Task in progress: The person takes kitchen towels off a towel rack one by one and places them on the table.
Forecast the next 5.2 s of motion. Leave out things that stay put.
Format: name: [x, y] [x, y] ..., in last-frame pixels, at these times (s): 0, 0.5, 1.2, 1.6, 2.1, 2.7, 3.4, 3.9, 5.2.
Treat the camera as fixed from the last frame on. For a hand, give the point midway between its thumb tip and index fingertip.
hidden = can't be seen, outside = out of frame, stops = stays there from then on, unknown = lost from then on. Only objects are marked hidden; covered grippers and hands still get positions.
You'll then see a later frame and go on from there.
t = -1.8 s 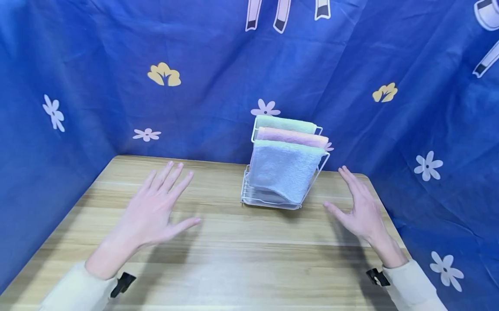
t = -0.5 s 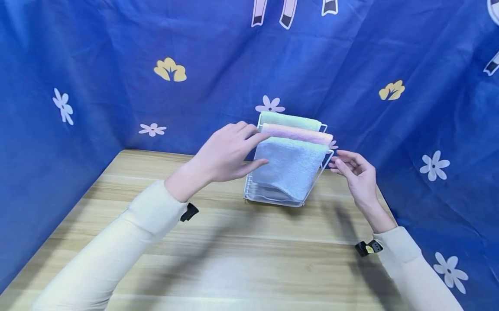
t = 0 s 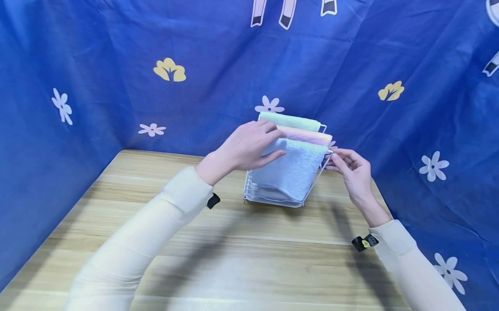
light blue towel: [288, 168] [288, 168] [288, 167] [288, 167] [287, 164] [285, 158] [282, 146] [272, 144] [205, 177]
left hand: [271, 145] [279, 145] [282, 146] [282, 147] [280, 145] [272, 141] [262, 124] [240, 122] [176, 161]

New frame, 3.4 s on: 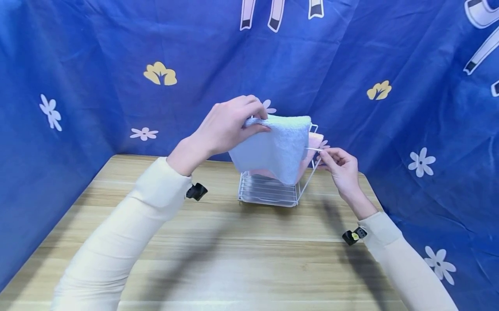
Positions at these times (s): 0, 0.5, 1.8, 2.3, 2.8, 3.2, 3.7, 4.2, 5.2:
light blue towel: [273, 147] [262, 145] [195, 181] [171, 210] [144, 236] [129, 257] [147, 247] [153, 239] [157, 236]
left hand: [253, 126] [231, 125] [168, 165] [145, 193] [115, 221] [103, 241] [130, 226] [144, 212] [156, 209]

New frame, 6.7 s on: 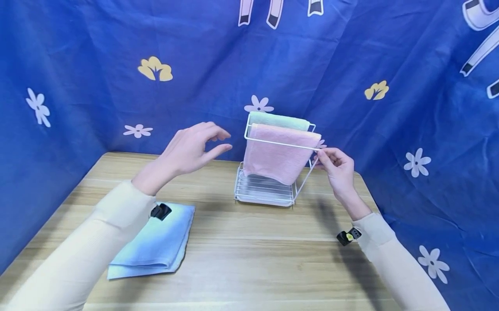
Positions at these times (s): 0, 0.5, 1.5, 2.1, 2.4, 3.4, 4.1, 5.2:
pink towel: [278, 152] [278, 152] [278, 152] [279, 154] [279, 154] [279, 149] [283, 139] [277, 121]
left hand: [216, 143] [248, 126] [267, 130] [267, 132] [267, 131] [265, 126] [262, 116] [245, 99]

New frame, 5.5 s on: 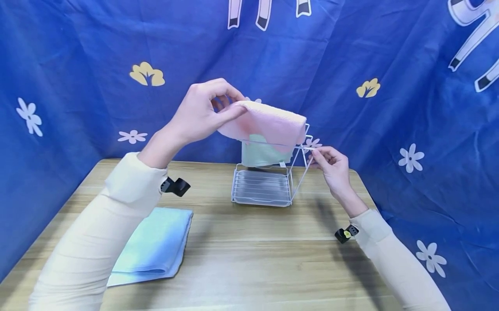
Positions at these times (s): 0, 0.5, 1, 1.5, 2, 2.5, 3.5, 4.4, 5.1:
pink towel: [264, 124] [253, 125] [237, 133] [215, 149] [227, 191] [234, 215] [241, 256] [237, 237] [236, 248]
left hand: [232, 105] [217, 109] [201, 119] [186, 127] [202, 167] [213, 193] [223, 232] [222, 207] [221, 219]

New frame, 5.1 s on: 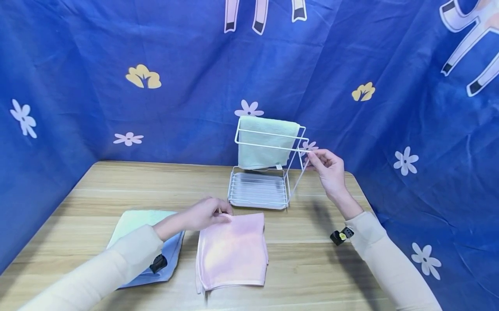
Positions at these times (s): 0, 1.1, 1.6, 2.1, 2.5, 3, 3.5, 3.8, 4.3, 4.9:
left hand: [217, 222] [213, 216] [211, 214] [204, 177] [208, 143] [224, 122] [237, 120] [242, 120] [247, 121] [248, 119]

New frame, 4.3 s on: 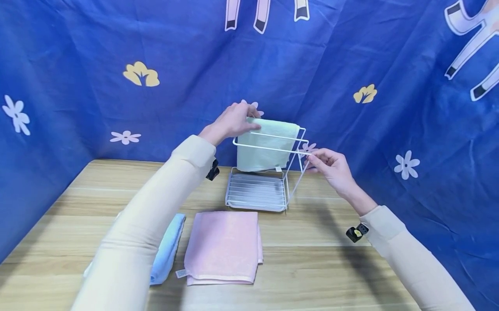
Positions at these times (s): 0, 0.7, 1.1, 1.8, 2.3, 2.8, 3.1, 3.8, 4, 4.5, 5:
light green towel: [266, 144] [265, 144] [264, 140] [264, 132] [263, 118] [254, 111] [247, 114] [245, 132] [241, 135] [234, 151] [243, 199]
left hand: [247, 121] [248, 120] [249, 118] [247, 106] [239, 91] [229, 87] [223, 90] [221, 110] [214, 114] [211, 125] [232, 156]

